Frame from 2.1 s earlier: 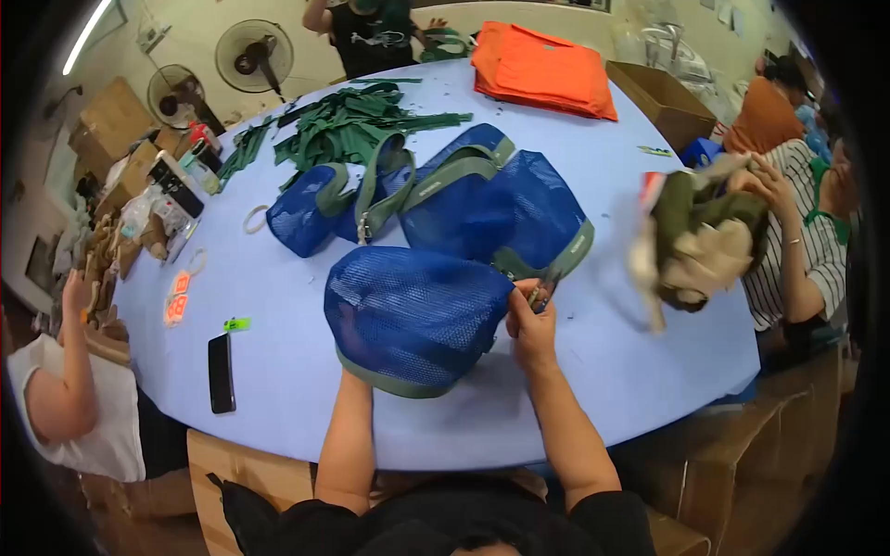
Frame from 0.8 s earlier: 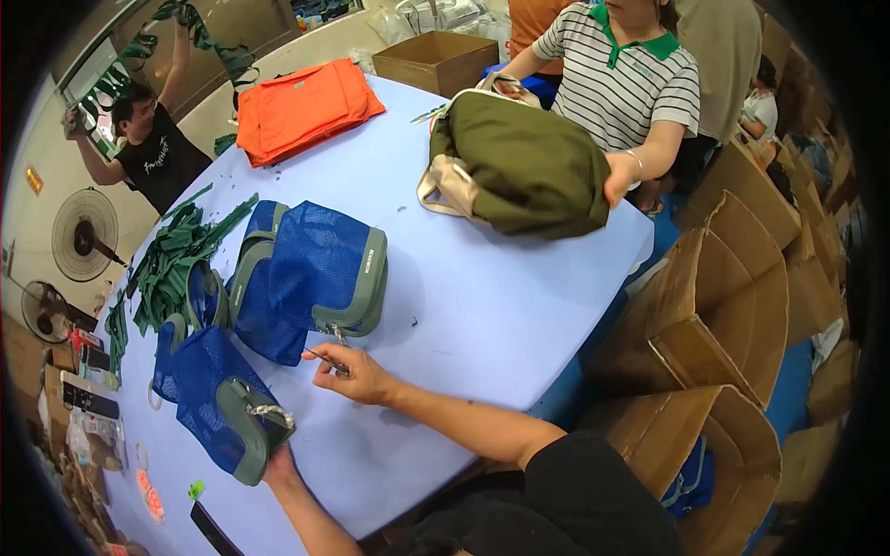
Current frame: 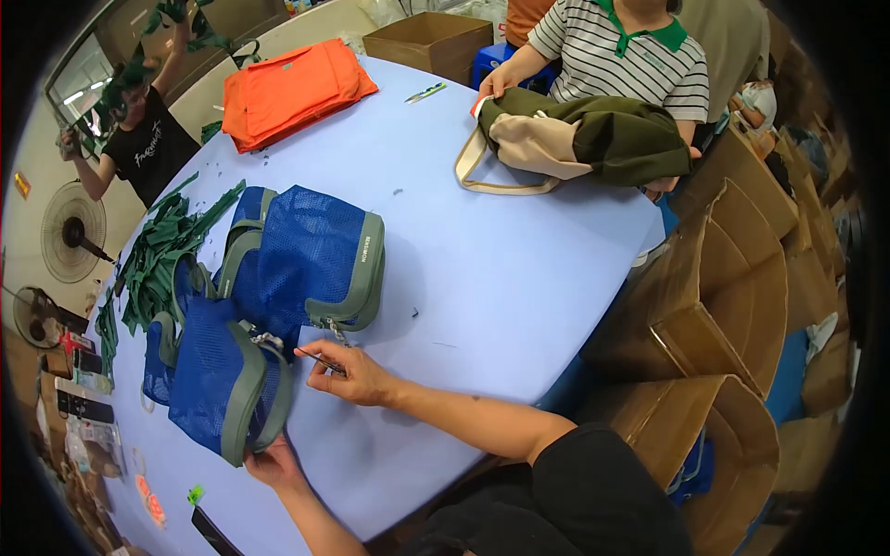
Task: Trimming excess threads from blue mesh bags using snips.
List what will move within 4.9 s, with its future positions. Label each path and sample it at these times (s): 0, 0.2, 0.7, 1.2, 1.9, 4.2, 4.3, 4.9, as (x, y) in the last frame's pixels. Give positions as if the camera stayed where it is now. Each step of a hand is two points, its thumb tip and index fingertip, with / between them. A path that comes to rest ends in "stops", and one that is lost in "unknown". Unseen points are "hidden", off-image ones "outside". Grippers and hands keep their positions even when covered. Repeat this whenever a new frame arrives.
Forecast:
blue mesh bag with green trim: (229, 381) (239, 377) (250, 383) (260, 373) (261, 368) (247, 377) stops
metal thread snips: (324, 363) (326, 355) (335, 356) (354, 339) (349, 330) hidden hidden (346, 362)
left hand: (239, 448)/(235, 415) (253, 447)/(246, 412) (262, 455)/(250, 424) (252, 432)/(250, 405) (257, 429)/(240, 398) (240, 422)/(240, 394) stops
right hand: (312, 382)/(302, 355) (314, 376)/(302, 343) (320, 373)/(305, 338) (338, 364)/(324, 327) (335, 352)/(322, 307) (359, 342)/(338, 331) (367, 340)/(348, 331) (331, 381)/(346, 377)

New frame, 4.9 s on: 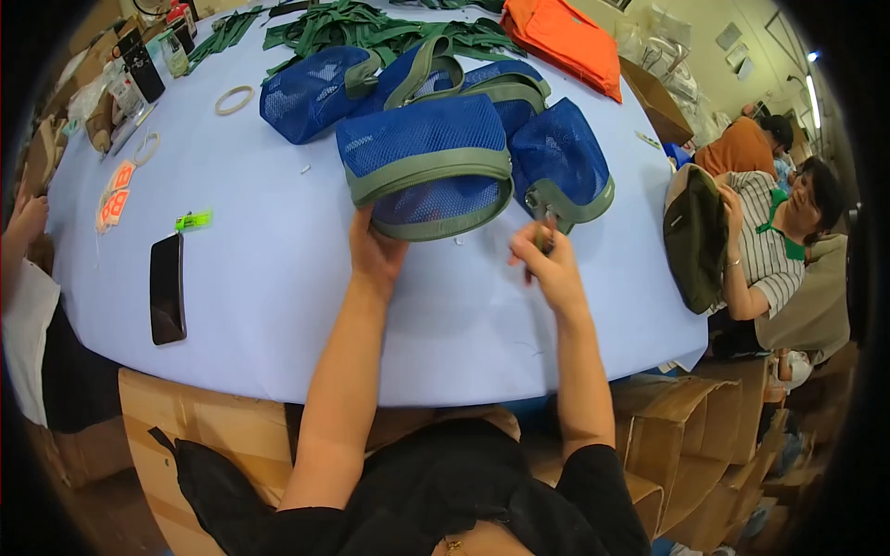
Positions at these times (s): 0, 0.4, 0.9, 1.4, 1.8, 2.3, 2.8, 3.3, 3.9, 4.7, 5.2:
blue mesh bag with green trim: (424, 165) (429, 161) (422, 163) (413, 163) (450, 172) (466, 179) (430, 169) (419, 175) (401, 172) (445, 146) (421, 153)
metal thread snips: (544, 239) (481, 274) (527, 271) (572, 269) (607, 266) (565, 242) (606, 231) (553, 214) (513, 164) (526, 152) (492, 162)
left hand: (364, 192)/(386, 172) (363, 193)/(383, 170) (357, 191)/(378, 166) (352, 194)/(372, 170) (398, 217)/(390, 169) (410, 224)/(425, 172) (343, 197)/(375, 180) (332, 203)/(365, 185) (321, 204)/(353, 176) (457, 225)/(451, 210) (423, 211)/(411, 185)
right hand: (517, 240)/(521, 249) (486, 273)/(472, 252) (563, 385)/(550, 367) (567, 371)/(554, 356) (584, 265)/(572, 246) (573, 211)/(558, 190) (586, 201)/(569, 184) (526, 203)/(518, 185) (479, 177)/(489, 161) (485, 156)/(478, 145) (448, 176)/(446, 165)

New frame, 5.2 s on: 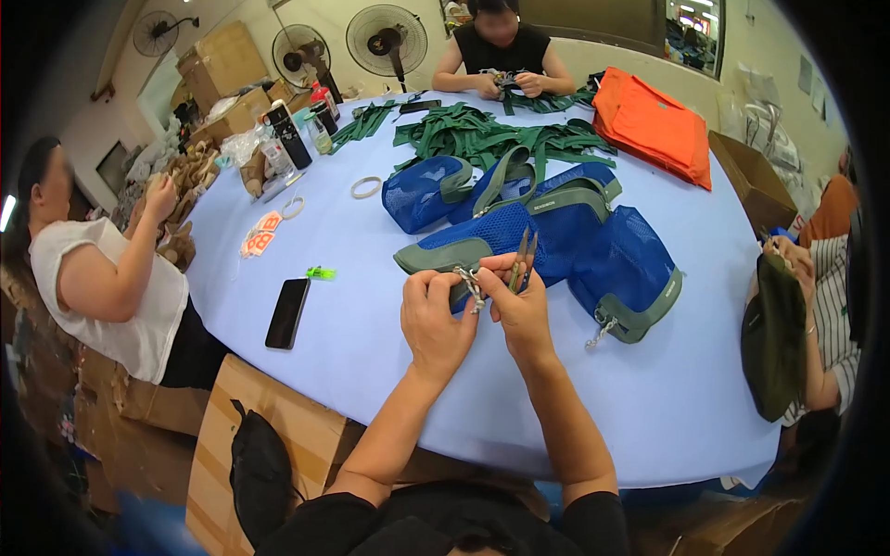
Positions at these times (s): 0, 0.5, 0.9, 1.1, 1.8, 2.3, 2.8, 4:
blue mesh bag with green trim: (469, 253) (481, 247) (482, 241) (484, 252) (503, 274) (517, 280) (519, 271) outside
metal thread snips: (523, 261) (538, 251) (573, 249) (563, 248) (532, 246) hidden hidden hidden
left hand: (473, 297)/(457, 276) (456, 275)/(460, 260) (406, 268)/(408, 258) (421, 246)/(424, 240) (488, 228)/(494, 219) (458, 228)/(465, 220) (465, 252)/(463, 230) (477, 319)/(485, 313)
right hand: (484, 272)/(487, 263) (505, 253)/(507, 243) (537, 244)/(541, 235) (510, 259)/(530, 234) (519, 271)/(533, 231) (530, 269)/(550, 222) (539, 253)/(553, 245) unknown

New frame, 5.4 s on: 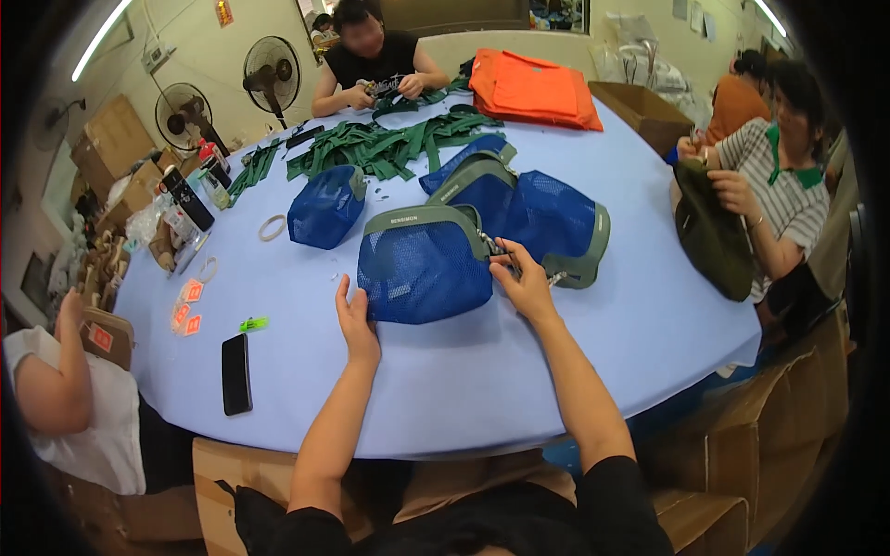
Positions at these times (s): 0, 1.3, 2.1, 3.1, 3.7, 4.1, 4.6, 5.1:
blue mesh bag with green trim: (424, 264) (428, 280) (415, 239) (403, 244) (427, 274) (401, 285) (387, 284) (387, 286)
metal thread snips: (506, 259) (525, 267) (555, 254) (525, 268) (488, 299) (479, 297) (453, 291) (452, 295)
left hand: (346, 291)/(346, 276) (356, 313)/(377, 285) (379, 285)/(401, 286) (385, 294)/(381, 309) (363, 295)/(398, 286) (363, 302)/(399, 287) (337, 299)/(378, 279) (338, 299)/(379, 282)
right hand: (493, 269)/(500, 242) (499, 270)/(502, 265) (532, 250)/(530, 241) (517, 262)/(500, 263) (482, 287)/(480, 285) (465, 298)/(468, 277) (455, 304)/(461, 281) (460, 305)/(465, 283)

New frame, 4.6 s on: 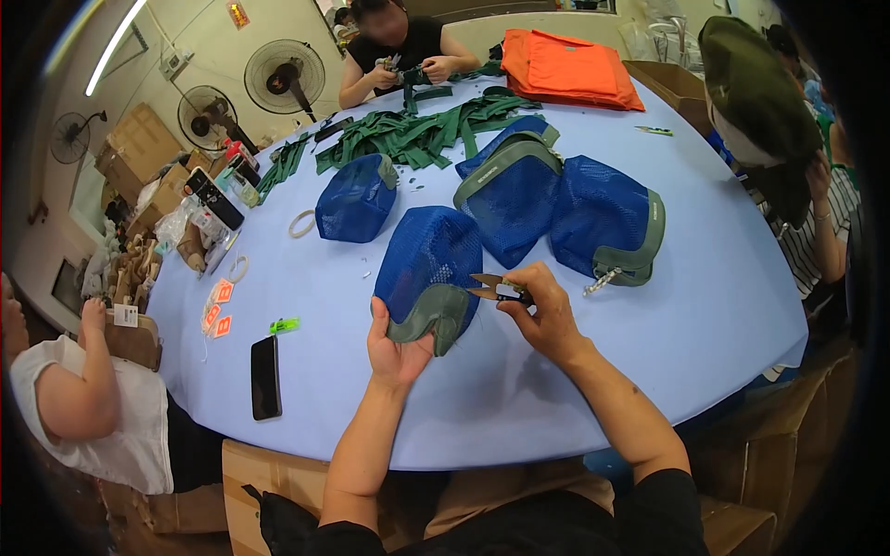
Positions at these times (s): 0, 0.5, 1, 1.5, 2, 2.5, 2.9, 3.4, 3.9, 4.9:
metal thread snips: (499, 289) (498, 293) (478, 286) (479, 293) (499, 290) (484, 286) (475, 294) (506, 289) stops

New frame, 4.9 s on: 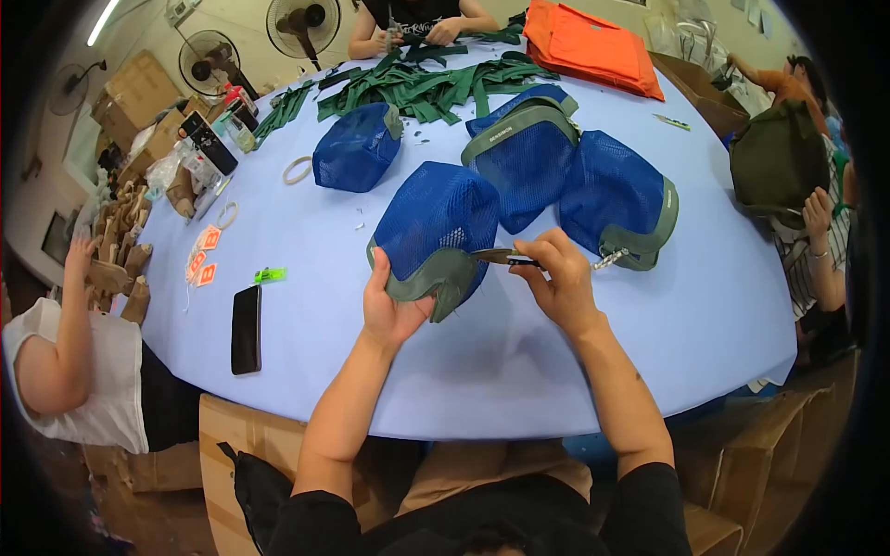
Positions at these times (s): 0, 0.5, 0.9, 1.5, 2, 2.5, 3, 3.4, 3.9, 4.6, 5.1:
metal thread snips: (505, 257) (501, 256) (499, 259) (503, 258) (499, 262) (501, 266) (497, 271) (496, 274) (499, 267) (497, 267) (479, 264)
right hand: (514, 273)/(521, 250) (519, 265)/(523, 246) (520, 263)/(523, 246) (522, 266)/(527, 247) (521, 267)/(523, 248) (520, 272)/(522, 252) (520, 276)/(520, 255) (505, 288)/(504, 259) (519, 276)/(520, 254) (520, 268)/(521, 253) (499, 280)/(504, 262)

